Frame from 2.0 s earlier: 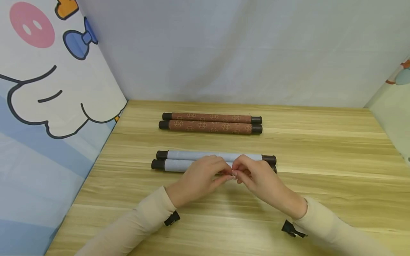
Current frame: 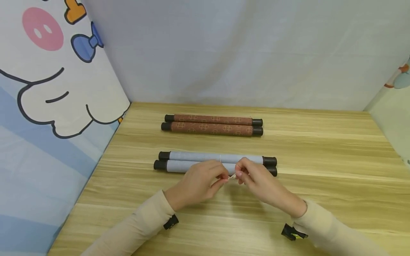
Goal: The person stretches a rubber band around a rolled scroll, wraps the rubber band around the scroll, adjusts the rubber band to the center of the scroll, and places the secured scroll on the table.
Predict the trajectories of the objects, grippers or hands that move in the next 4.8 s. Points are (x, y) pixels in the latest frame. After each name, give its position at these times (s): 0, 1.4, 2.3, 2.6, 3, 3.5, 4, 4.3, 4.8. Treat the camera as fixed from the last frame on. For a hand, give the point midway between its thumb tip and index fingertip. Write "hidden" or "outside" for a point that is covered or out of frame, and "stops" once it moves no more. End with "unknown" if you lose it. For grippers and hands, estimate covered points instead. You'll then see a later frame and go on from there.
left hand: (224, 178) (225, 178) (218, 172) (220, 182) (224, 179) (220, 184) (215, 175) (223, 179) (218, 181)
right hand: (231, 172) (226, 176) (224, 181) (226, 177) (228, 175) (232, 173) (235, 173) (221, 174) (233, 173)

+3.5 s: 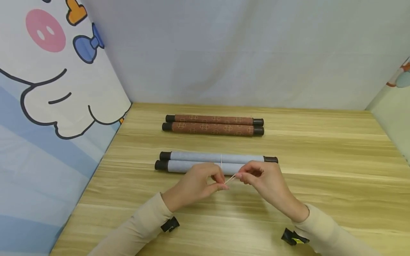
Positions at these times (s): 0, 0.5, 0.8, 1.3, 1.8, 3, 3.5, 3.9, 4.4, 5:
thin white rubber band: (230, 179) (231, 175) (231, 180) (231, 176) (217, 198) (225, 206) (239, 211) (237, 211) (234, 216) (237, 203)
left hand: (221, 183) (216, 175) (224, 178) (219, 180) (217, 167) (219, 191) (218, 196) (220, 193) (223, 195) (216, 182)
right hand: (233, 173) (236, 173) (222, 174) (234, 173) unknown

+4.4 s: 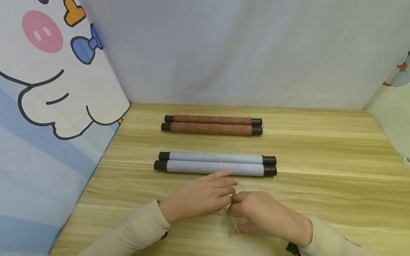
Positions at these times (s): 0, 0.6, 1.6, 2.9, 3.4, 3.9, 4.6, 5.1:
brown patterned rolled scroll: (212, 125) (212, 125) (212, 125) (212, 125) (212, 125) (210, 125) (203, 119) (194, 148)
thin white rubber band: (233, 215) (236, 203) (243, 195) (244, 195) (248, 193) (251, 192) (256, 186) (272, 158)
left hand: (222, 194) (214, 181) (211, 182) (212, 172) (206, 133) (203, 127) (197, 123) (186, 148)
right hand: (230, 218) (230, 205) (235, 200) (239, 198) (243, 196) (247, 195) (246, 186) (256, 157)

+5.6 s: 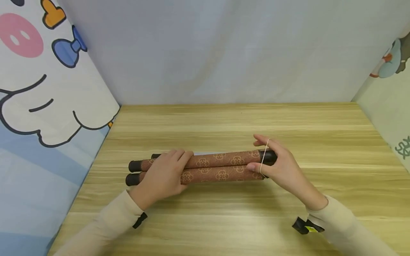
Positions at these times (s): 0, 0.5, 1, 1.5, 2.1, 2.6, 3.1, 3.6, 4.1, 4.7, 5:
brown patterned rolled scroll: (201, 169) (201, 176) (198, 179) (198, 179) (196, 178) (195, 176) (195, 180) (201, 187) (200, 184) (195, 176) (191, 170)
thin white rubber band: (264, 156) (263, 174) (259, 185) (259, 185) (257, 181) (257, 178) (255, 183) (257, 189) (257, 193) (250, 176) (255, 171)
left hand: (188, 166) (188, 170) (188, 172) (187, 172) (186, 172) (185, 171) (185, 173) (188, 179) (186, 175) (185, 171) (180, 167)
right hand: (246, 148) (250, 157) (262, 148) (260, 149) (257, 151) (254, 162) (251, 170) (250, 160) (255, 168) (236, 171) (240, 166)

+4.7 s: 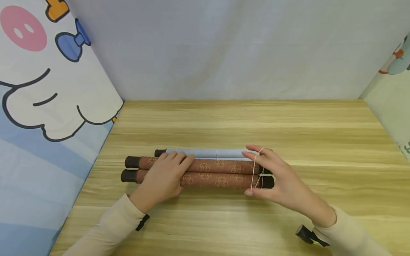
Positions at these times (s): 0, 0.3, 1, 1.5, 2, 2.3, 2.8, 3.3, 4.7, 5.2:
brown patterned rolled scroll: (198, 174) (194, 167) (198, 173) (200, 179) (199, 179) (198, 178) (198, 179) (198, 179) (203, 183) (207, 187)
thin white rubber band: (254, 174) (260, 170) (270, 175) (267, 190) (265, 188) (265, 188) (265, 188) (265, 188) (267, 182) (270, 204)
left hand: (188, 168) (183, 164) (186, 166) (188, 172) (187, 171) (187, 172) (187, 173) (186, 173) (189, 176) (192, 178)
right hand: (240, 169) (245, 164) (254, 156) (276, 146) (273, 148) (273, 149) (274, 150) (270, 155) (247, 161) (238, 174)

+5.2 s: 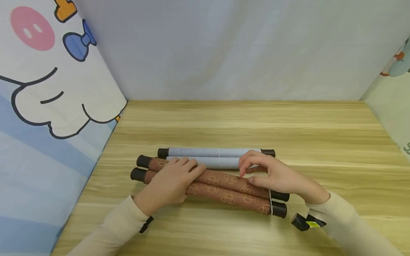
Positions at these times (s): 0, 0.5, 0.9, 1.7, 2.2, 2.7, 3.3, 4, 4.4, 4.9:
brown patterned rolled scroll: (209, 185) (202, 178) (201, 178) (200, 171) (201, 169) (203, 159) (195, 171) (197, 173) (197, 173) (201, 175)
thin white rubber band: (271, 201) (262, 184) (261, 183) (259, 166) (260, 158) (252, 150) (248, 171) (250, 173) (250, 173) (253, 176)
left hand: (195, 176) (190, 172) (189, 173) (190, 168) (190, 165) (189, 159) (186, 167) (188, 168) stops
right hand: (241, 172) (261, 155) (262, 156) (253, 169) (255, 164) (242, 173) (267, 158) (261, 159) (257, 163) (244, 173)

